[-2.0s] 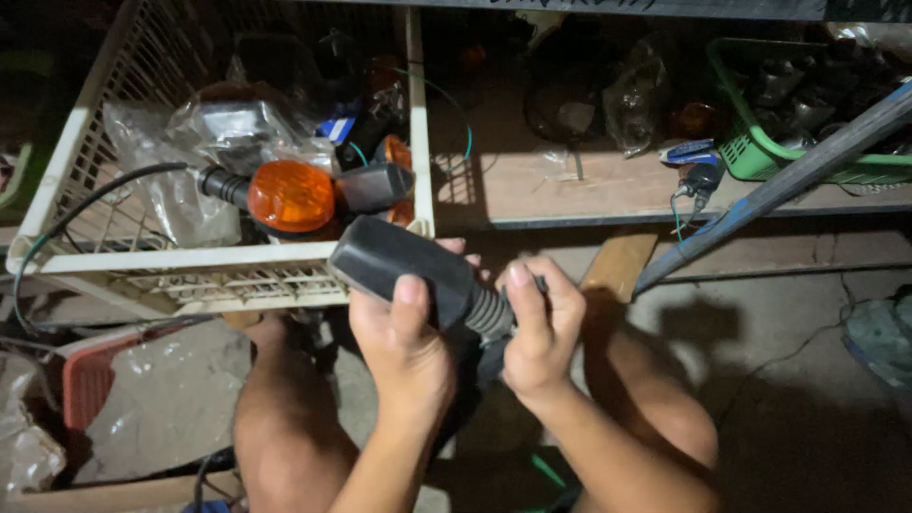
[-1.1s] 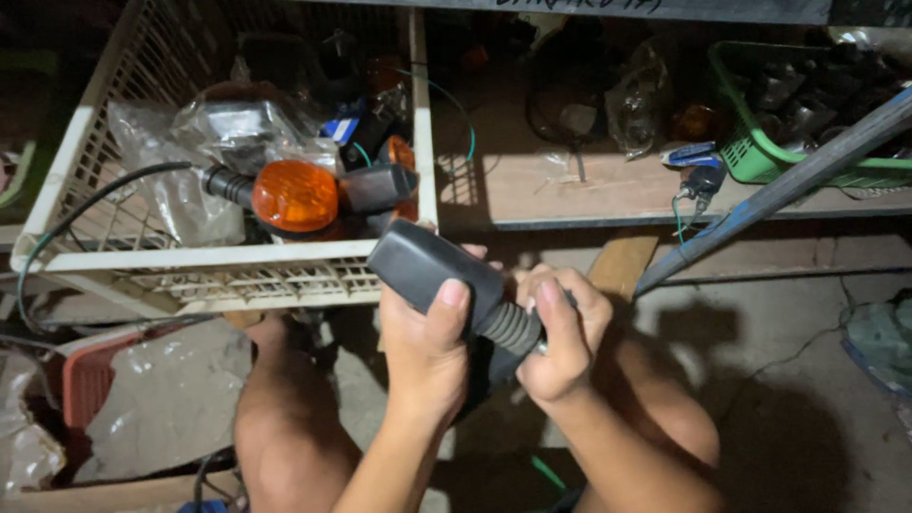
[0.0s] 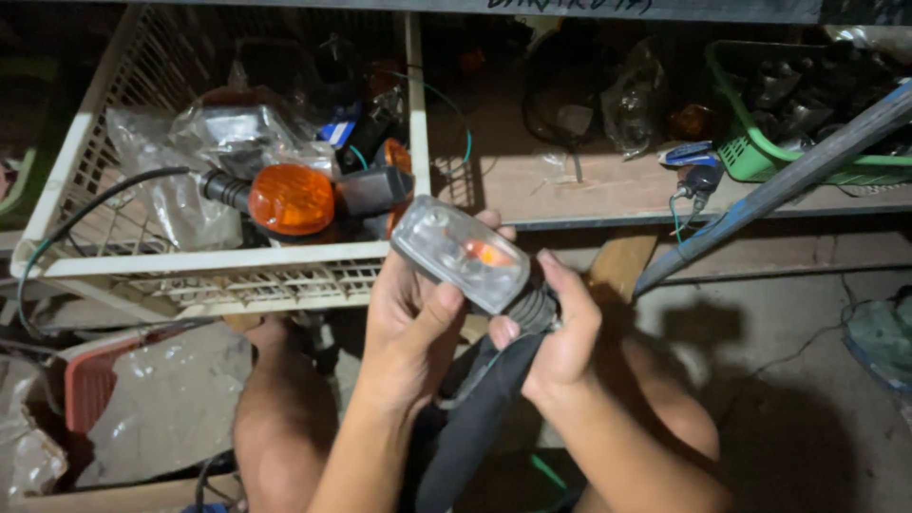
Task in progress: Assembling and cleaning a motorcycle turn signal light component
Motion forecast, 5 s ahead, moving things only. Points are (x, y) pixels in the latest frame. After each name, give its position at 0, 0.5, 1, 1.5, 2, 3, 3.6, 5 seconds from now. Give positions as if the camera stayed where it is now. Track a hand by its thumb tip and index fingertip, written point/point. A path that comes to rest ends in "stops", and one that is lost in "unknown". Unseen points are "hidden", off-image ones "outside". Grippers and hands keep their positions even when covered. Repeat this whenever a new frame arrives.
black turn signal with clear lens: (465, 261) (444, 268) (441, 264) (455, 265) (458, 269) (468, 276) (466, 265) (454, 284)
dark gray cloth: (473, 420) (510, 330) (557, 285) (490, 354) (536, 327) (495, 366) (558, 316) (545, 326)
left hand: (461, 294)/(454, 212) (463, 291)/(446, 221) (451, 294)/(445, 219) (488, 284)/(464, 255) (497, 289)/(464, 257) (495, 309)/(465, 268) (478, 288)/(470, 262) (467, 284)/(444, 266)
right hand: (554, 261)/(522, 267) (541, 274)/(531, 291) (561, 279)/(557, 258) (589, 297)/(534, 287) (581, 322)/(537, 302) (621, 264)/(554, 293) (571, 334)/(537, 298) (587, 319)/(521, 313)

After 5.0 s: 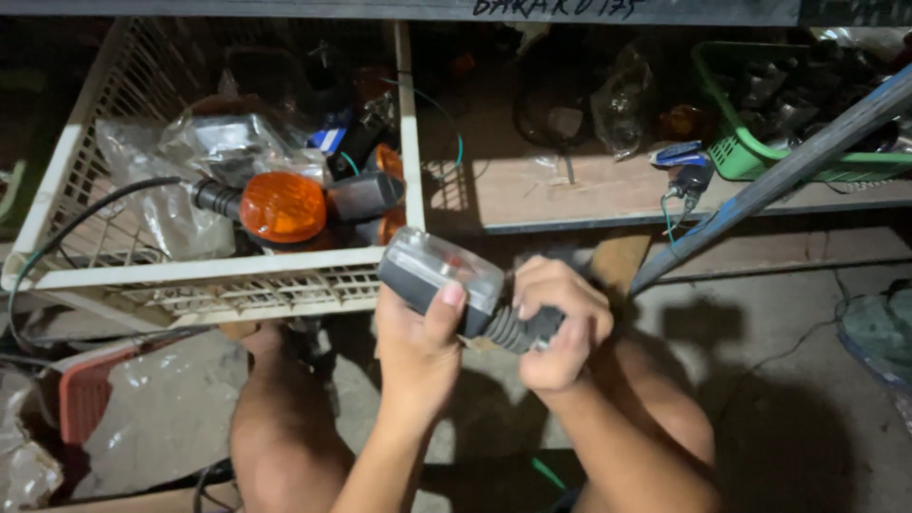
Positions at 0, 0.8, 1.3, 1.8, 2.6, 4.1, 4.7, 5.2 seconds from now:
black turn signal with clear lens: (449, 285) (444, 282) (425, 288) (418, 267) (425, 282) (419, 284) (407, 275) (408, 255)
dark gray cloth: (542, 325) (559, 275) (472, 376) (488, 372) (512, 320) (497, 371) (492, 353) (495, 340)
left hand: (462, 285)/(440, 266) (452, 282)/(418, 233) (461, 302)/(402, 248) (411, 276)/(380, 229) (421, 285)/(393, 246) (428, 319)/(381, 225) (419, 300)/(372, 227) (448, 292)/(398, 226)
right hand: (583, 317)/(517, 312) (495, 348)/(508, 312) (542, 250)/(504, 291) (521, 254)/(496, 276) (500, 336)/(487, 302) (466, 323)/(453, 272) (462, 308)/(465, 268) (472, 280)/(480, 271)

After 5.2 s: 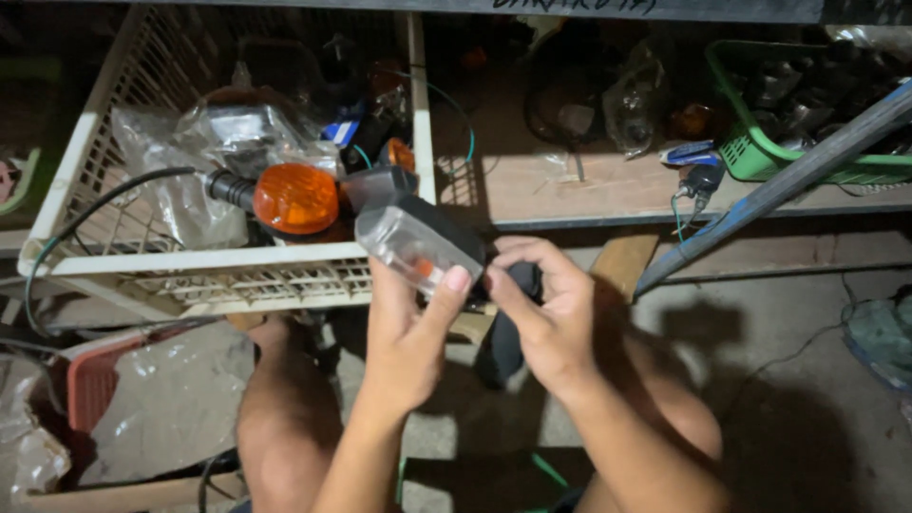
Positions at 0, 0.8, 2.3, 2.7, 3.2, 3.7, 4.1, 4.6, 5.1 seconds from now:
black turn signal with clear lens: (422, 248) (412, 248) (437, 255) (420, 276) (425, 280) (436, 274) (418, 273) (436, 281) (436, 280)
dark gray cloth: (506, 335) (510, 332) (520, 370) (506, 322) (502, 339) (497, 377) (500, 363) (494, 370) (515, 350)
left hand: (461, 285)/(412, 219) (431, 273)/(391, 206) (486, 316)/(433, 234) (473, 283)/(387, 225) (474, 271)/(385, 240) (484, 285)/(414, 228) (461, 277)/(372, 225) (474, 285)/(402, 238) (448, 299)/(400, 227)
right hand: (485, 274)/(493, 266) (497, 284)/(502, 282) (498, 296)/(494, 270) (488, 310)/(501, 288) (484, 295)/(510, 300) (503, 296)/(502, 288) (489, 316)/(506, 311) (509, 283)/(518, 289) (512, 284)/(519, 290)

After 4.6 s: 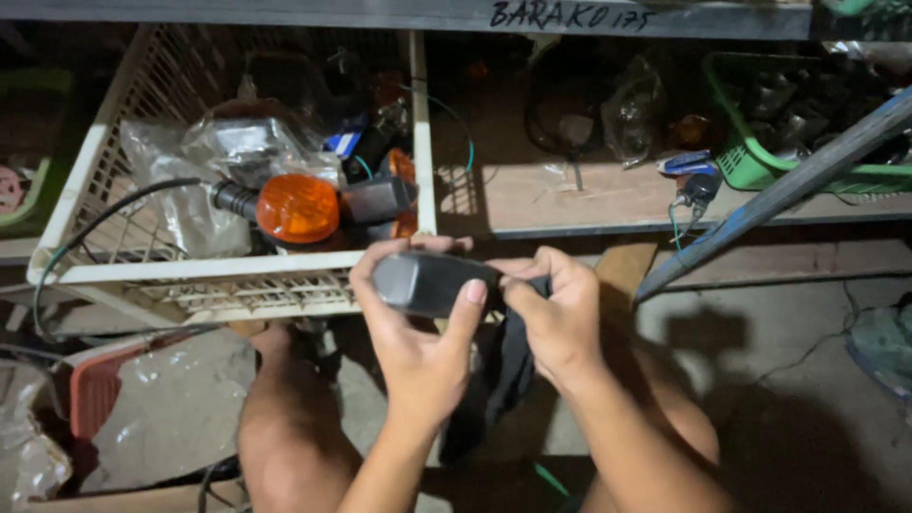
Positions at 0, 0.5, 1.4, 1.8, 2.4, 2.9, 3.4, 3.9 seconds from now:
black turn signal with clear lens: (439, 285) (439, 284) (449, 270) (434, 266) (440, 261) (448, 269) (461, 279) (428, 255)
dark gray cloth: (496, 373) (517, 353) (521, 350) (542, 322) (519, 349) (521, 355) (535, 332) (549, 352)
left hand: (477, 289)/(407, 243) (452, 302)/(404, 232) (487, 313)/(428, 217) (468, 300)/(404, 216) (469, 294)/(416, 232) (483, 306)/(429, 235) (494, 317)/(444, 238) (440, 288)/(406, 215)
right hand: (511, 288)/(520, 294) (513, 289)/(520, 295) (523, 265)/(529, 285) (510, 313)/(516, 286) (500, 305)/(535, 306) (511, 310)/(534, 308) (533, 277)/(540, 271) (563, 263)/(581, 264)

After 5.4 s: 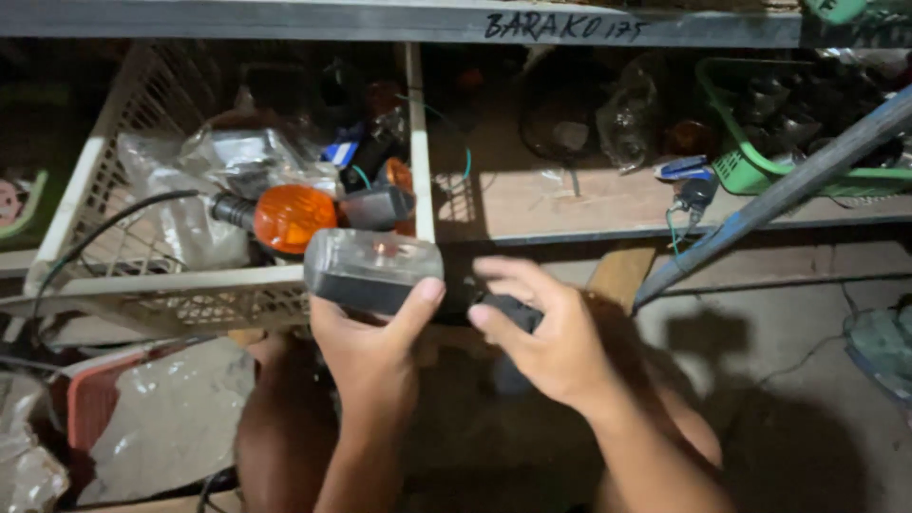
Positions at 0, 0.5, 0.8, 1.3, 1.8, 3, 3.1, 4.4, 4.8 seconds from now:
black turn signal with clear lens: (382, 274) (377, 271) (368, 270) (362, 270) (368, 268) (397, 255) (398, 250) (300, 141) (300, 128)
dark gray cloth: (513, 328) (511, 355) (509, 364) (509, 357) (500, 402) (511, 394) (508, 408) (431, 322) (407, 321)
left hand: (449, 290)/(370, 262) (439, 288)/(362, 258) (421, 283)/(350, 257) (412, 277)/(349, 259) (412, 284)/(353, 258) (409, 274)/(393, 238) (396, 257)/(402, 226) (309, 190)/(303, 145) (283, 266)/(263, 239)
right hand: (476, 314)/(480, 273) (474, 320)/(474, 303) (474, 326)/(468, 306) (470, 330)/(475, 293) (471, 314)/(470, 298) (491, 300)/(487, 348) (491, 306)/(481, 341) (324, 177)/(351, 203) (375, 190)/(373, 168)

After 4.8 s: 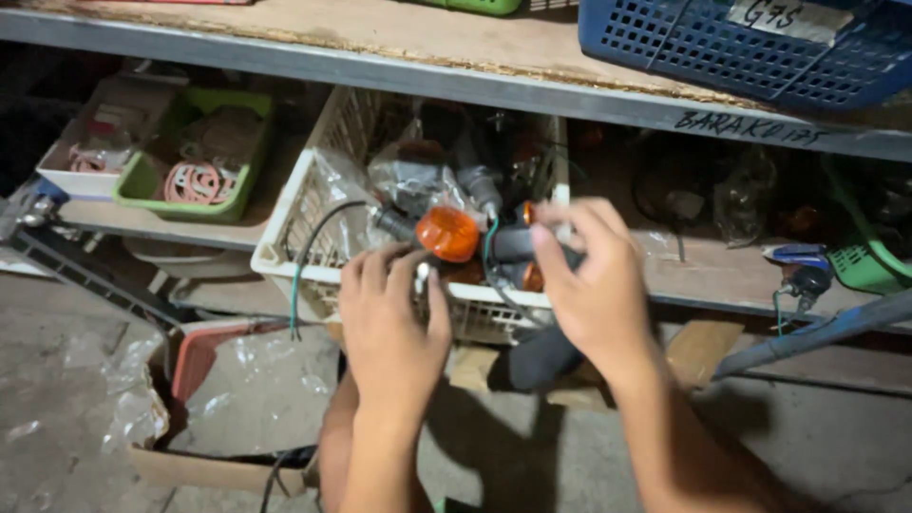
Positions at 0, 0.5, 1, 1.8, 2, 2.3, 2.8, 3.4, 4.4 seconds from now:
dark gray cloth: (542, 353) (599, 380) (550, 335) (599, 446) (592, 389) (518, 323) (562, 360) (585, 309) (689, 390)
white plastic basket of parts: (420, 217) (418, 212) (412, 218) (418, 209) (425, 204) (420, 204) (431, 222) (427, 209) (414, 237)
turn signal with orange lens: (447, 232) (447, 232) (455, 180) (453, 211) stops
left hand: (437, 281)/(429, 255) (452, 263)/(435, 256) (463, 242)/(445, 221) (499, 275)/(502, 264) (472, 275)/(464, 268) (455, 272)/(424, 287) (480, 274)/(447, 288) (573, 278)/(581, 269) (704, 349)/(683, 347)
right hand: (536, 232)/(535, 212) (521, 259)/(523, 282) (527, 218)/(516, 202) (547, 325)/(538, 308) (553, 283)/(544, 271) (509, 276)/(490, 285) (503, 274)/(500, 285) (611, 195)/(590, 184) (731, 353)/(715, 338)

